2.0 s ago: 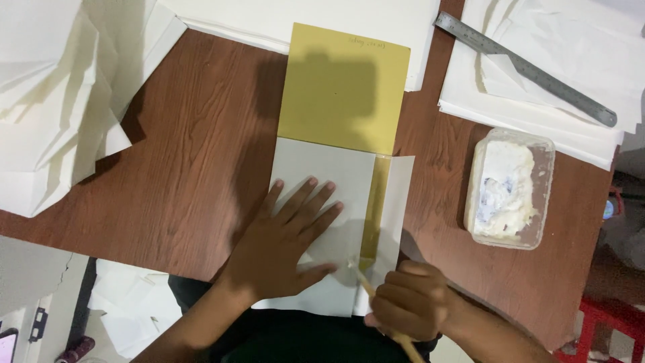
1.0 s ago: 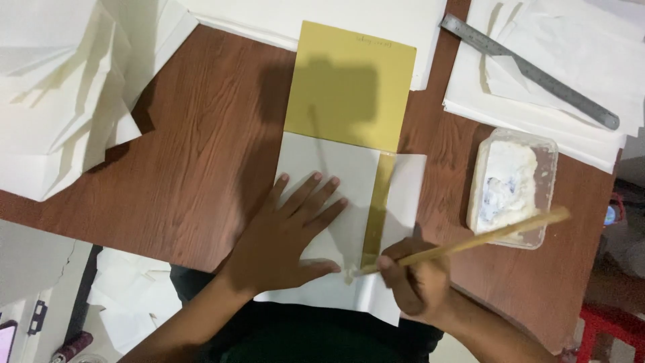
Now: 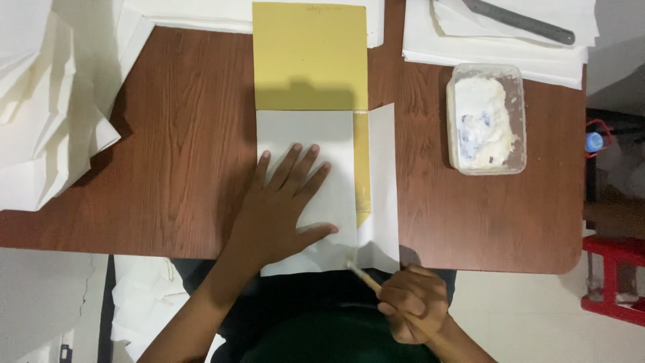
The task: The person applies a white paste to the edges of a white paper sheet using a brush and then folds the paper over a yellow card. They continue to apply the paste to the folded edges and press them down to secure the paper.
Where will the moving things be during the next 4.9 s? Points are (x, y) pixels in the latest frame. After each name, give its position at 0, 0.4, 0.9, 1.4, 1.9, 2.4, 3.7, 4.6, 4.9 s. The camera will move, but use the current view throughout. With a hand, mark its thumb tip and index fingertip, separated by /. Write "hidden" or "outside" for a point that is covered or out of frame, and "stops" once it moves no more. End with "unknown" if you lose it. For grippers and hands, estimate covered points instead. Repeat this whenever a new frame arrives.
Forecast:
wooden-handled brush: (408, 313) (469, 309) (396, 325) (476, 327) (450, 149) (424, 223) (446, 80) (450, 107) (545, 143)
right hand: (384, 300)/(385, 301) (406, 289)/(403, 276) (374, 304)/(374, 302) (395, 290)/(397, 300) (367, 161)/(368, 173) (375, 203)/(377, 221) (374, 117)/(375, 130) (376, 108)/(374, 125) (475, 114)/(465, 124)

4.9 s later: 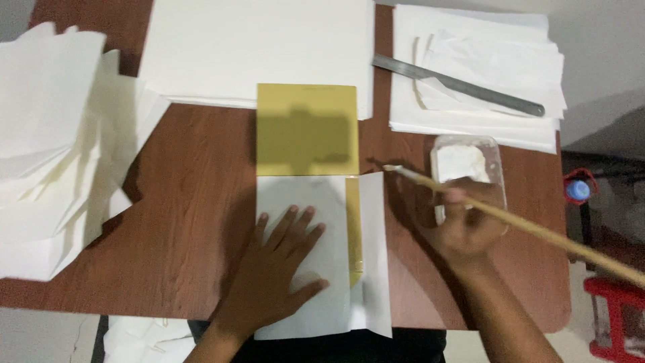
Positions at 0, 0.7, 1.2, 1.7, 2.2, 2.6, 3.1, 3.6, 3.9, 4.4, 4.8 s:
wooden-handled brush: (514, 220) (627, 163) (579, 225) (571, 212) (566, 202) (569, 203) (565, 214) (553, 173) (622, 174) (581, 164) (477, 134)
white paper sheet: (321, 254) (319, 229) (319, 229) (319, 229) (319, 229) (319, 229) (319, 229) (319, 229) (319, 229) (319, 229) (320, 254)
clear plastic tub of white paste: (469, 179) (469, 179) (464, 196) stops
left hand: (325, 279)/(324, 225) (424, 227)/(419, 166) (432, 255)/(456, 147) (430, 256)/(454, 147) (429, 256)/(454, 148) (426, 255)/(454, 147) (430, 256)/(455, 148) (428, 255)/(455, 150) (435, 255)/(467, 153) (349, 182)/(363, 168) (314, 238)/(323, 184)
right hand: (451, 190)/(445, 195) (552, 146)/(537, 157) (496, 184)/(493, 197) (487, 183)/(490, 200) (481, 186)/(492, 204) (480, 185)/(493, 202) (483, 191)/(490, 209) (487, 188)/(491, 209) (531, 182)/(521, 192) (558, 156)/(557, 166) (408, 173)/(406, 180)

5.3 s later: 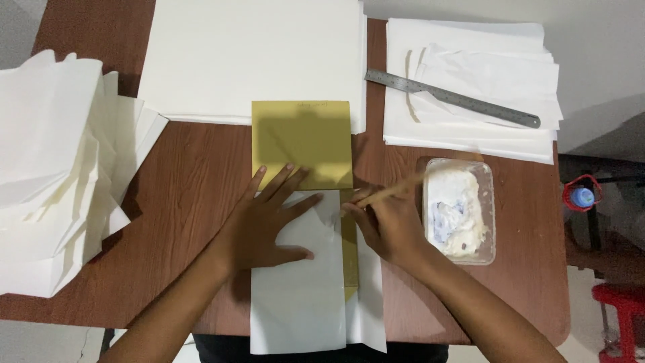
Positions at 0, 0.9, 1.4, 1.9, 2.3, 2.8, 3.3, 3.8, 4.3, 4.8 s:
wooden-handled brush: (403, 185) (421, 242) (420, 209) (409, 184) (426, 196) (413, 207) (403, 282) (508, 204) (590, 229) (573, 264)
left hand: (314, 256)/(318, 196) (317, 257)/(316, 195) (318, 257)/(317, 196) (317, 257)/(318, 195) (316, 258)/(319, 193) (315, 257)/(319, 192) (315, 256)/(318, 193) (315, 254)/(317, 192) (336, 211)/(337, 208) (475, 214)/(490, 222)
right hand: (345, 201)/(352, 201) (349, 231)/(354, 245) (351, 229)/(354, 237) (355, 221)/(353, 231) (353, 193)/(356, 201) (347, 191)/(354, 198) (346, 231)/(346, 237) (398, 212)/(398, 212) (521, 211)/(530, 216) (494, 242)/(495, 237)

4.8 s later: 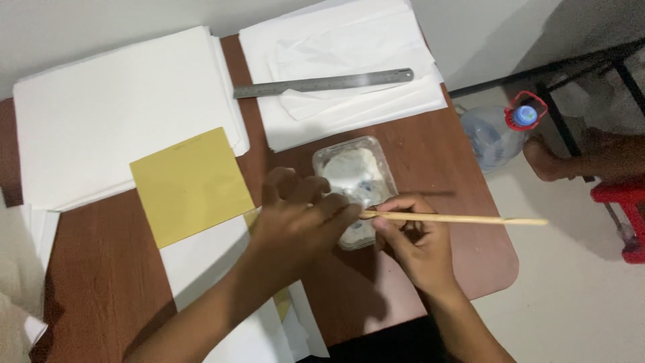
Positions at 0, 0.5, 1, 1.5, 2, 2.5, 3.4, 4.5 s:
wooden-handled brush: (443, 218) (388, 193) (373, 198) (365, 193) stops
white paper sheet: (237, 302) (237, 302) (237, 302) (240, 300) (223, 308) (222, 309) (219, 308) (235, 302)
left hand: (340, 203)/(351, 207) (309, 160)/(327, 164) (271, 188)/(269, 176) (241, 296)/(225, 239) (243, 297)/(219, 240) (242, 298)/(221, 240) (247, 306)/(216, 239) (220, 249)/(244, 216)
right hand: (379, 219)/(381, 213) (445, 222)/(447, 222) (434, 249)/(441, 241) (329, 303)/(331, 287) (252, 279)/(262, 279) (244, 278)/(255, 281) (268, 338)/(265, 324) (270, 317)/(252, 269)

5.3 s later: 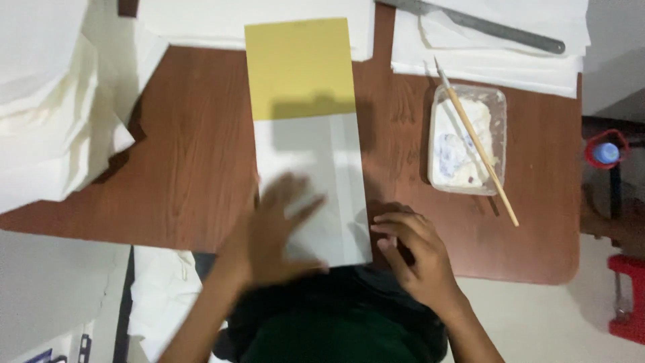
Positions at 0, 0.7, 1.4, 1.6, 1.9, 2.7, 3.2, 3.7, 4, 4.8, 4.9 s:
white paper sheet: (312, 192) (312, 199) (311, 201) (312, 205) (313, 205) (309, 189) (309, 190) (312, 192) (308, 186) (313, 182) (314, 182)
yellow card: (300, 69) (299, 78) (298, 82) (298, 87) (299, 86) (294, 77) stops
left hand: (324, 262)/(323, 197) (308, 269)/(316, 233) (291, 238)/(312, 202) (304, 238)/(314, 198) (300, 224)/(308, 199) (314, 222)/(300, 218) (320, 214)/(301, 217) (320, 205)/(297, 214) (310, 193)/(304, 194) (313, 173)/(309, 172) (314, 171)/(312, 170)
right hand: (381, 243)/(373, 231) (393, 229)/(380, 225) (360, 230)/(358, 215) (358, 223)/(360, 218) (357, 215)/(359, 213) (343, 204)/(342, 203) (320, 200)/(326, 199) (329, 191)/(329, 194) (324, 180)/(325, 189) (317, 169)/(333, 174) (318, 168)/(334, 174)

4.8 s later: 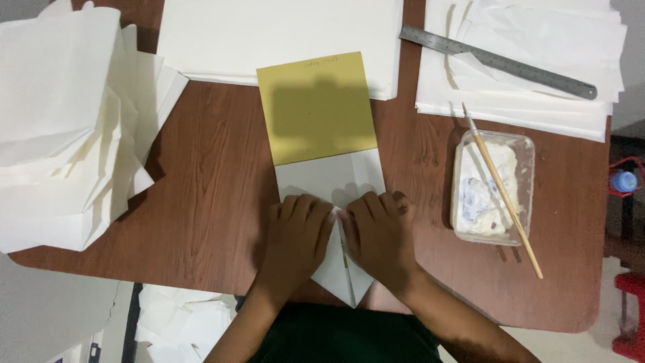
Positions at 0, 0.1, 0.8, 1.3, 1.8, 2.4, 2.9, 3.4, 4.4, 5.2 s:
wooden-handled brush: (502, 192) (502, 192) (502, 192) (502, 192) (502, 192) (502, 192) (502, 192) (504, 187) outside (549, 225)
white paper sheet: (335, 224) (337, 224) (337, 224) (336, 225) (336, 224) (332, 226) (331, 223) (333, 221) (317, 215) (317, 215)
clear plastic tub of white paste: (493, 188) (493, 188) (493, 188) (493, 188) (493, 188) (493, 188) (493, 188) (493, 188) (500, 192) (453, 223)
left hand: (336, 215)/(331, 212) (337, 214)/(334, 211) (318, 206)/(326, 196) (312, 204)/(323, 198) (319, 241)/(312, 239) (306, 235)/(303, 239) (311, 237)/(328, 208) (303, 238)/(329, 209) (469, 249)/(498, 137) (407, 277)/(455, 164)
right hand: (339, 211)/(355, 215) (340, 210)/(356, 216) (346, 246)/(335, 226) (363, 340)/(337, 303) (373, 242)/(366, 229) (353, 232)/(358, 227) (373, 218)/(368, 208) (490, 174)/(508, 152) (640, 150)/(607, 149) (520, 197)/(509, 208)

